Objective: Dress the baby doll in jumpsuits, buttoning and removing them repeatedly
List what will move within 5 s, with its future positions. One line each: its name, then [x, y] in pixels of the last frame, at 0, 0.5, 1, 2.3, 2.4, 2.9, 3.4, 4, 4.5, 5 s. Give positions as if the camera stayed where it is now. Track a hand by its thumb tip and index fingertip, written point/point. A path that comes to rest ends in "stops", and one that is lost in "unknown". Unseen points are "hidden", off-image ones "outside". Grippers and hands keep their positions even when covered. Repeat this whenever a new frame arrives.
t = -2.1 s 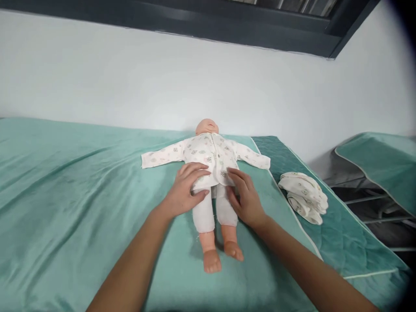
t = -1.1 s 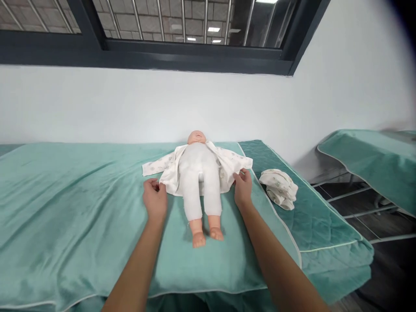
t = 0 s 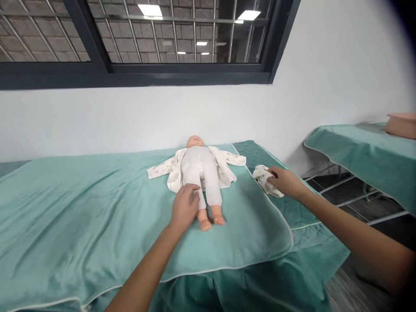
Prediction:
white printed baby pants: [266, 180] [219, 183] [178, 192] [192, 192] [190, 193] [202, 190] [207, 202] [208, 223] [211, 234] [211, 215]
left hand: [198, 193]/[202, 189] [200, 159]/[204, 146] [168, 123]/[170, 101] [184, 154]/[190, 151] [182, 153]/[187, 149] [193, 166]/[192, 169] [200, 187]/[209, 183] [210, 202]/[212, 197] [221, 217]/[223, 216] [216, 200]/[215, 195]
right hand: [270, 178]/[266, 176] [224, 144]/[215, 130] [178, 142]/[191, 142] [195, 175]/[203, 173] [197, 183]/[203, 182] [202, 155]/[200, 161] [209, 156]/[200, 161] [218, 210]/[215, 208] [225, 217]/[223, 219] [225, 194]/[223, 188]

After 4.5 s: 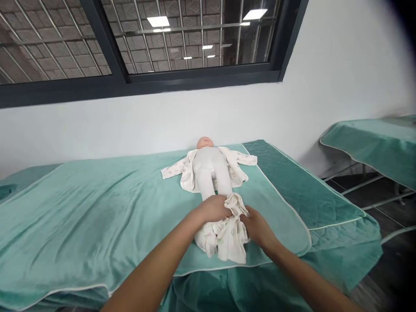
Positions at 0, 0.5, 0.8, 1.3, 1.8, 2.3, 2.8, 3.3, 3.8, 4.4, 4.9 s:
white printed baby pants: [225, 231] [225, 212] [220, 197] [215, 193] [215, 192] [209, 193] [209, 193] [210, 192] [212, 193] [215, 195] [222, 205]
left hand: [235, 214]/[237, 213] [230, 196]/[228, 192] [222, 177]/[220, 176] [210, 168]/[210, 170] [208, 180]/[206, 178] [198, 176]/[199, 172] [205, 181]/[203, 180] [201, 176]/[200, 176] [203, 180]/[204, 176] [203, 179]/[204, 175] [211, 196]/[213, 194]
right hand: [239, 214]/[237, 216] [238, 192]/[235, 186] [235, 180]/[232, 178] [229, 171]/[224, 163] [218, 174]/[214, 173] [208, 172]/[210, 174] [211, 175]/[214, 174] [209, 175]/[205, 175] [206, 170]/[203, 173] [210, 177]/[209, 176] [214, 189]/[211, 189]

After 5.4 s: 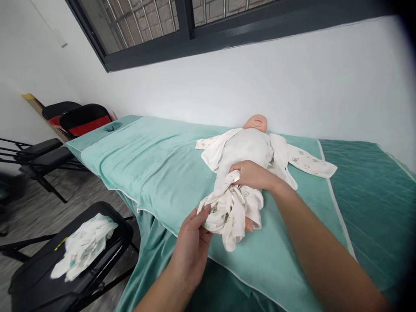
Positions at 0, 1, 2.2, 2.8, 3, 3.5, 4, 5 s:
baby doll: [243, 154] [243, 154] [244, 153] [248, 150] [248, 151] [246, 149] stops
white printed baby pants: [231, 207] [231, 203] [224, 194] [226, 181] [228, 181] [228, 181] [234, 183] [236, 175]
left hand: [210, 204]/[215, 197] [212, 194]/[211, 200] [212, 165]/[210, 166] [218, 152]/[220, 151] [218, 150]/[219, 149] [216, 151]/[216, 151] [214, 153]/[215, 153] [236, 134]/[233, 133]
right hand: [231, 182]/[231, 182] [231, 182]/[234, 183] [232, 170]/[236, 173] [238, 161]/[246, 165] [239, 158]/[247, 162] [245, 161]/[243, 158] [261, 156]/[265, 165] [263, 146]/[274, 158]

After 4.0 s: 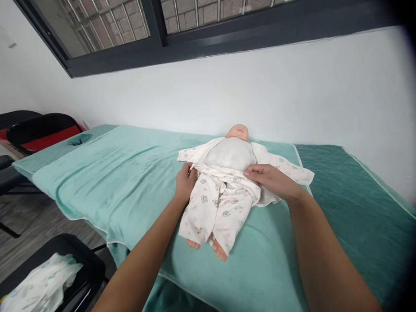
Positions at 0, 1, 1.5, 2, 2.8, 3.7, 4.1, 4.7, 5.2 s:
baby doll: [229, 162] [229, 162] [229, 162] [229, 162] [231, 155] stops
white printed baby pants: [218, 204] [221, 194] [221, 195] [224, 201] [222, 195] [225, 193] stops
left hand: [196, 169]/[197, 169] [217, 148]/[214, 147] [212, 154]/[209, 158] unknown
right hand: [244, 173]/[249, 182] [245, 161]/[257, 173] [246, 159]/[250, 167] [251, 173]/[253, 170] [246, 168]/[245, 163] [245, 168]/[250, 163] [246, 170]/[247, 165] [246, 170]/[242, 164] [247, 169]/[242, 164]

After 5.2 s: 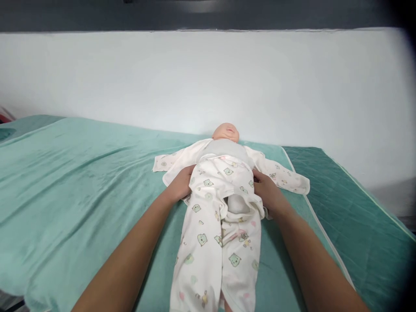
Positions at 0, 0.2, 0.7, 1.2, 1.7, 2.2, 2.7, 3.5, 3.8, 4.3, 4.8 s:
right hand: [245, 182]/[237, 174] [244, 182]/[238, 173] [238, 183]/[236, 165] [241, 179]/[239, 171] [244, 178]/[243, 172] [245, 179]/[242, 175] [242, 176]/[244, 171] [243, 179]/[243, 171] [245, 181]/[243, 174] [245, 182]/[244, 175] [239, 189]/[238, 167]

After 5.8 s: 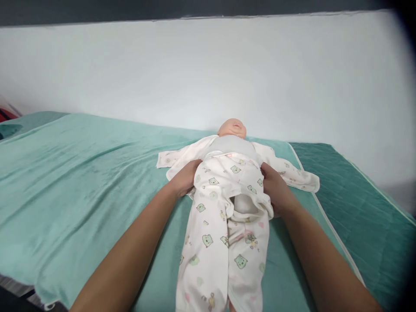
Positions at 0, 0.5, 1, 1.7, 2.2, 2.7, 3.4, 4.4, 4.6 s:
left hand: [214, 172]/[218, 168] [212, 166]/[216, 166] [213, 166]/[214, 166] [213, 165]/[217, 165] [202, 164]/[205, 158] [201, 165]/[205, 157] [211, 159]/[213, 160] [212, 157]/[213, 158] [212, 151]/[212, 153]
right hand: [247, 177]/[244, 165] [245, 182]/[241, 169] [246, 173]/[243, 171] [248, 169]/[245, 170] [251, 171]/[250, 172] [260, 164]/[260, 165] [250, 168]/[252, 163] [244, 168]/[250, 172] [244, 159]/[249, 166]

